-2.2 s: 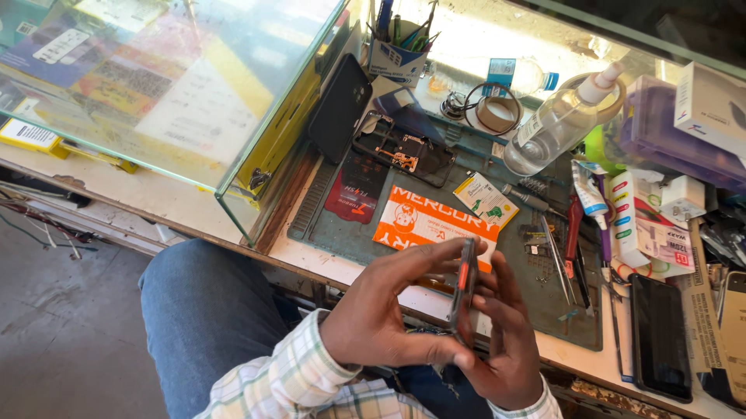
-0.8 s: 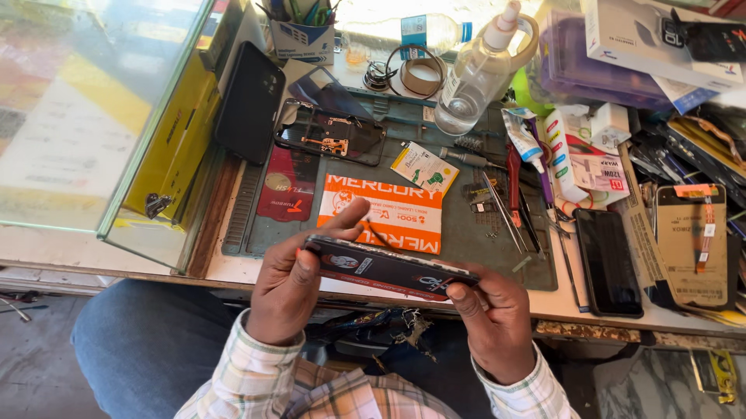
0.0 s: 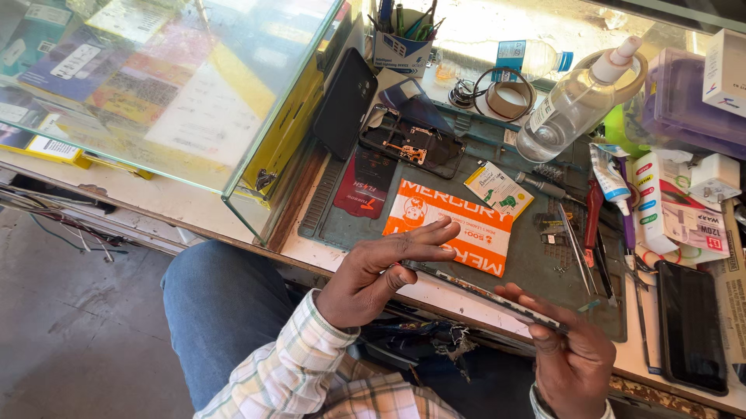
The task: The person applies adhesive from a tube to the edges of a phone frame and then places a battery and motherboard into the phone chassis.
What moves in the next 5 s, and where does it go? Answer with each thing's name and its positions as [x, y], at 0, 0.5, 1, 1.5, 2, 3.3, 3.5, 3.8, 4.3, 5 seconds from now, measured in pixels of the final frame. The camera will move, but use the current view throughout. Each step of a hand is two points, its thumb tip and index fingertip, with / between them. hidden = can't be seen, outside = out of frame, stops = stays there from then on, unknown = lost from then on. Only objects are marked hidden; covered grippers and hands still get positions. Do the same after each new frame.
opened phone chassis with orange flex cables: [484, 297] [476, 288] [453, 283] [459, 285] [492, 250] [444, 224] stops
left hand: [413, 279]/[450, 250] [369, 214]/[435, 244] [406, 234]/[430, 248] [421, 250]/[432, 268] [413, 224]/[419, 215] [405, 254]/[399, 189] [408, 247]/[404, 185] [410, 227]/[407, 180] [404, 197]/[380, 213] [414, 223]/[405, 219]
right hand: [533, 325]/[528, 299] [527, 341]/[532, 323] [508, 331]/[521, 299] [445, 345]/[493, 253] [487, 298]/[528, 218] [454, 260]/[463, 196] [449, 267]/[466, 198] [531, 233]/[545, 207] [542, 220]/[531, 219] [519, 226]/[509, 251]

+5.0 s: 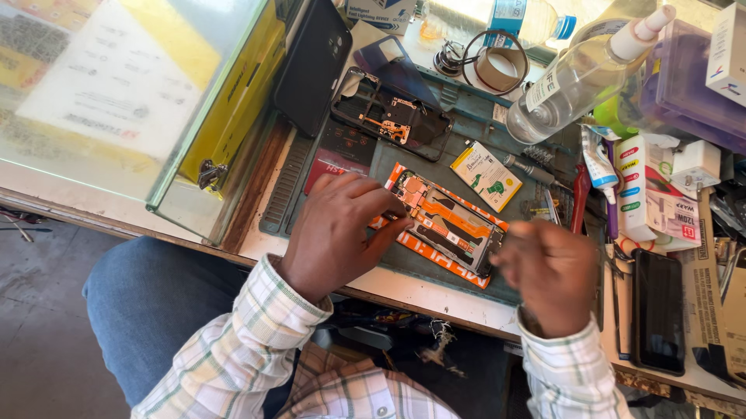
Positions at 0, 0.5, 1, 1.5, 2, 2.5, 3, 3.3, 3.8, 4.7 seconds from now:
opened phone chassis with orange flex cables: [444, 223] [423, 215] [415, 224] stops
left hand: [404, 223]/[395, 217] [399, 232]/[395, 211] [394, 237]/[394, 210] [392, 238]/[393, 217] [392, 234]/[390, 215] [395, 238]/[390, 212] stops
right hand: [517, 224]/[503, 249] [428, 230]/[418, 207] [418, 224]/[410, 207] [417, 223]/[408, 204] [420, 226]/[415, 215] [421, 233]/[413, 219] [422, 226]/[414, 216] [423, 229]/[413, 218] [429, 230]/[414, 220] [423, 230]/[412, 221]

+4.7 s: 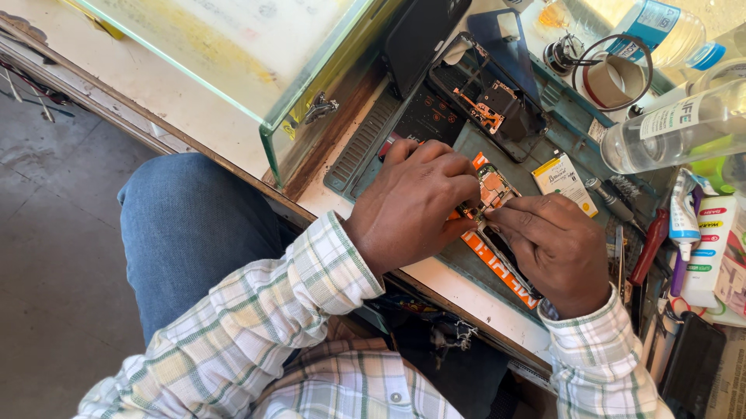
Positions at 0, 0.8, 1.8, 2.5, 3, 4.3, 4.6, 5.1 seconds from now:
opened phone chassis with orange flex cables: [499, 216] [504, 225] [513, 224] [506, 215] [510, 225] [520, 231] [511, 230] [511, 231]
white and yellow phone battery: [564, 185] [564, 185] [564, 185] [564, 185] [564, 185] [562, 188] [555, 230] [532, 247]
left hand: [469, 228]/[468, 208] [472, 225]/[469, 204] [475, 230]/[481, 209] [472, 228]/[485, 208] [490, 273]/[506, 239] [492, 303]/[493, 228] [492, 305]/[494, 230] [490, 298]/[492, 224]
right hand: [498, 224]/[493, 213] [515, 227]/[503, 211] [515, 270]/[508, 232] [504, 261]/[496, 220] [528, 250]/[498, 222] [555, 216]/[582, 187] [556, 271]/[576, 230] [529, 285]/[542, 238]

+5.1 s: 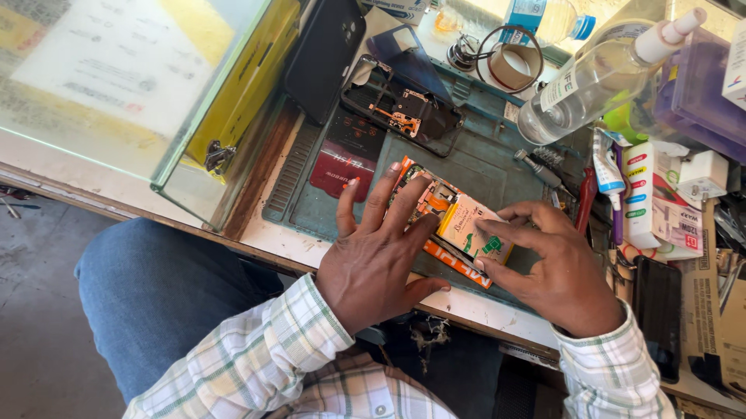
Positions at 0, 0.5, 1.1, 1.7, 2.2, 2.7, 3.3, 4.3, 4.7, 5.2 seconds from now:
white and yellow phone battery: [474, 232] [469, 230] [466, 230] [461, 230] [466, 233] [494, 227] [510, 235] [484, 234] [476, 228] [469, 227]
left hand: [445, 289]/[431, 220] [443, 293]/[428, 216] [446, 275]/[427, 220] [442, 268]/[421, 211] [441, 269]/[424, 211] [438, 262]/[429, 211] [455, 292]/[446, 233] [452, 286]/[436, 220] [447, 275]/[426, 215] [442, 265]/[425, 208]
right hand: [482, 268]/[482, 221] [477, 263]/[474, 219] [471, 266]/[469, 220] [464, 263]/[465, 220] [465, 266]/[472, 210] [507, 234]/[512, 202] [524, 237]/[523, 208] [490, 236]/[490, 209] [482, 229]/[486, 201] [472, 231]/[483, 200]

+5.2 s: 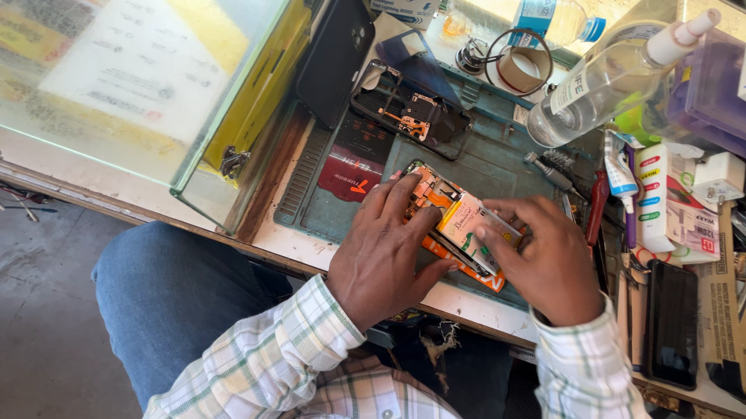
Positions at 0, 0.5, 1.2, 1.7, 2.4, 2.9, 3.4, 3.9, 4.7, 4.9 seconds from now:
white and yellow phone battery: [477, 230] [471, 231] [463, 228] [462, 222] stops
left hand: [449, 268]/[433, 211] [450, 267]/[431, 208] [450, 266]/[424, 193] [449, 267]/[425, 192] [447, 248]/[424, 204] stops
right hand: [479, 234]/[491, 204] [472, 267]/[477, 221] [463, 263]/[467, 217] [457, 257]/[462, 213] [501, 246]/[492, 219] [515, 256]/[493, 230] stops

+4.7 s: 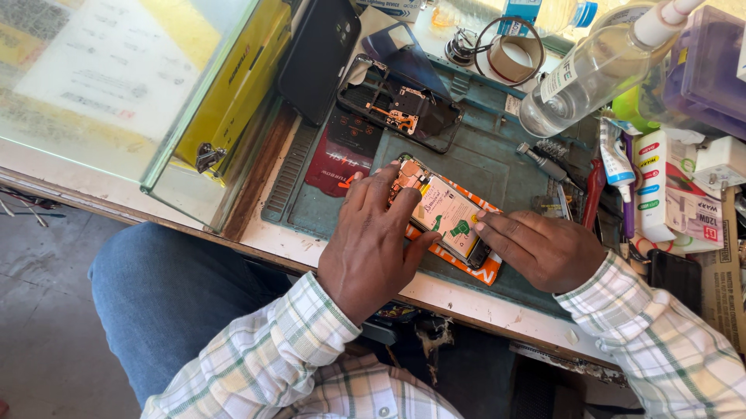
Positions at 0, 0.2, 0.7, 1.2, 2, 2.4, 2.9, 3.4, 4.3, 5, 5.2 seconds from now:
opened phone chassis with orange flex cables: [443, 212] [443, 211] [442, 212] [441, 212] [434, 215] stops
left hand: [434, 238]/[411, 194] [435, 238]/[412, 192] [435, 234]/[412, 197] [431, 245]/[411, 191] [411, 244]/[389, 178] [411, 245]/[390, 180] [412, 250]/[392, 185] [410, 252]/[392, 188] [407, 249]/[396, 188] [411, 251]/[405, 218] [411, 251]/[403, 218]
right hand: [506, 246]/[483, 221] [504, 244]/[482, 220] [490, 243]/[476, 224] [448, 209]/[431, 174] [452, 212]/[426, 179] [451, 215]/[436, 193] [439, 218]/[416, 181] [438, 220]/[427, 185] [441, 218]/[422, 182] [451, 217]/[430, 188] [447, 213]/[431, 189]

